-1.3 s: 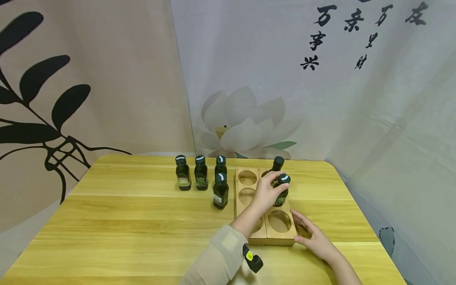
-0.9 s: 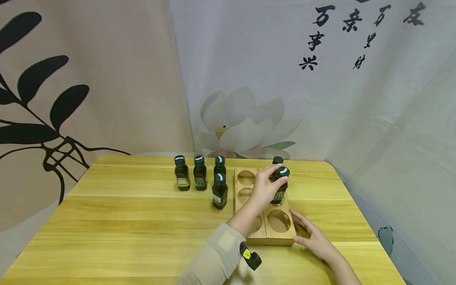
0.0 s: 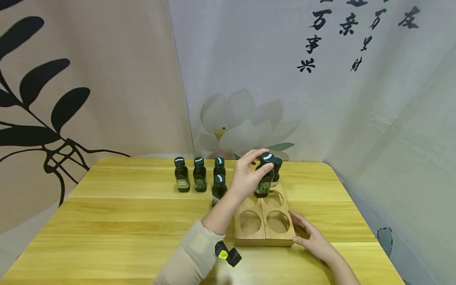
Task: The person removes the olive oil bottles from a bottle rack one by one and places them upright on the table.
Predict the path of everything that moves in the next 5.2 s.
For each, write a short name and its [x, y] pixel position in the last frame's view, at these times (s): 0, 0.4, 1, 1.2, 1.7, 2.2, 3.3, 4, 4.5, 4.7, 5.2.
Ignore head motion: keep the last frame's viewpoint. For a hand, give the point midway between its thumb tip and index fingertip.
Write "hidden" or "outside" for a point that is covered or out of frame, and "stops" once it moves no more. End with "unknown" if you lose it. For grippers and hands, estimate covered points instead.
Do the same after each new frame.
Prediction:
square dark olive oil bottle with green label: [264, 177] [239, 169] [212, 165] [204, 165] [195, 170] [196, 180] [197, 191] stops
left hand: [268, 157] [243, 150] [212, 146] [204, 146] [193, 152] [193, 163] [194, 175] [202, 166] [237, 171] [249, 173] [266, 164]

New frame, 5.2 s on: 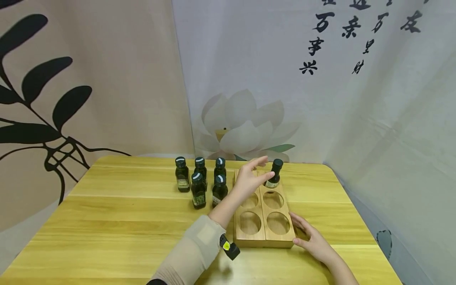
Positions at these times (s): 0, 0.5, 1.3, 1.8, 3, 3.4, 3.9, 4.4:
round dark olive oil bottle with cream label: [274, 174] [274, 174] [275, 175] [275, 175] [273, 163] [267, 158] [253, 151] [230, 149]
left hand: [267, 165] [271, 161] [277, 161] [278, 162] [277, 144] [272, 137] [257, 128] [232, 125]

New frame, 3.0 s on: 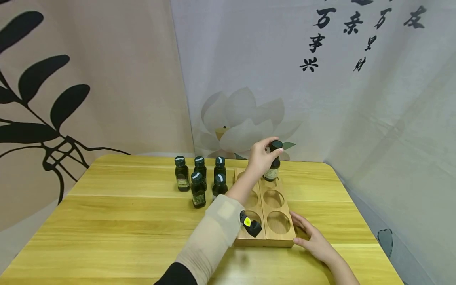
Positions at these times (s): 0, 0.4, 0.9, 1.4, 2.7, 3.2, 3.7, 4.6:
round dark olive oil bottle with cream label: [273, 162] [267, 157] [253, 150] [229, 148] [170, 156] [171, 168] [175, 179] [176, 189]
left hand: [277, 143] [272, 136] [257, 127] [231, 124] [167, 132] [168, 147] [170, 161] [173, 172]

